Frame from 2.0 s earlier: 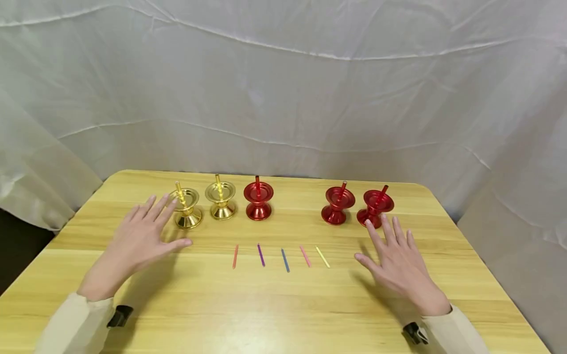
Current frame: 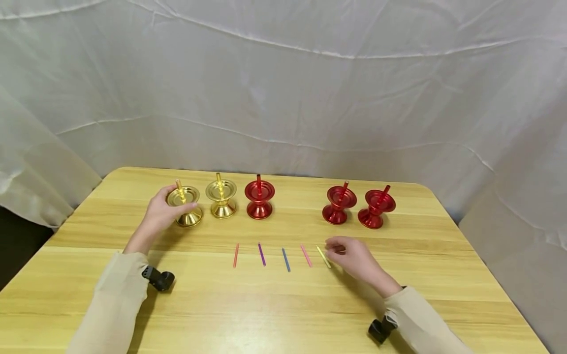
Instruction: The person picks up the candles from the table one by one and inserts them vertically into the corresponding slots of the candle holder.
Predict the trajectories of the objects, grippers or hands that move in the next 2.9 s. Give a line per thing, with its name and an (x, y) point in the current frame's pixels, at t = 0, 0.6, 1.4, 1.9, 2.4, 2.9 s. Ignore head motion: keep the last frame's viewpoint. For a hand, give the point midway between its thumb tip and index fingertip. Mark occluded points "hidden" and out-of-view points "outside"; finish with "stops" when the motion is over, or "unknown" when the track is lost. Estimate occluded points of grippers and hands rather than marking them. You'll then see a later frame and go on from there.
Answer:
yellow candle: (323, 257) (324, 257) (327, 246) (322, 243) (282, 214) (236, 183)
right hand: (328, 248) (322, 253) (327, 246) (319, 237) (282, 213) (235, 182)

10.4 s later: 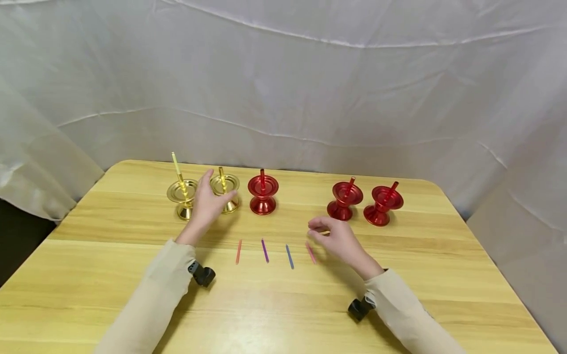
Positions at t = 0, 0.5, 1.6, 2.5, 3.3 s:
pink candle: (311, 254) (311, 254) (310, 250) (302, 234) (242, 180)
right hand: (310, 230) (313, 240) (309, 250) (299, 230) (243, 175)

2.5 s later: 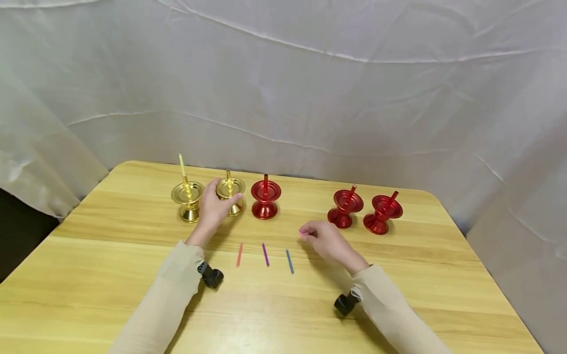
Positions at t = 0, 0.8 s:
pink candle: (304, 238) (247, 183)
right hand: (300, 235) (247, 178)

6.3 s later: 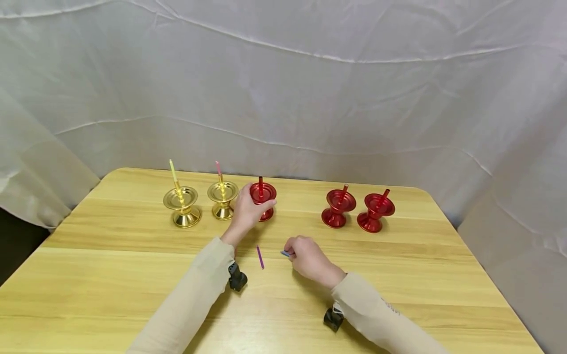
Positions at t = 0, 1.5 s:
blue candle: (288, 255) (263, 166)
right hand: (291, 255) (263, 162)

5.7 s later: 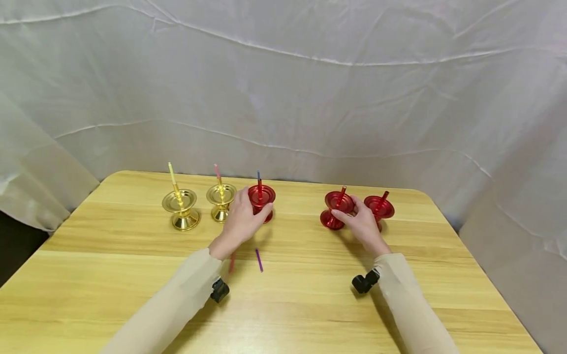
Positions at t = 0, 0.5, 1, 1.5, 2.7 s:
coral red candle: (232, 262) (232, 262) (232, 262) (235, 257) (281, 221)
left hand: (261, 196) (235, 216) (235, 253) (233, 264) (284, 221)

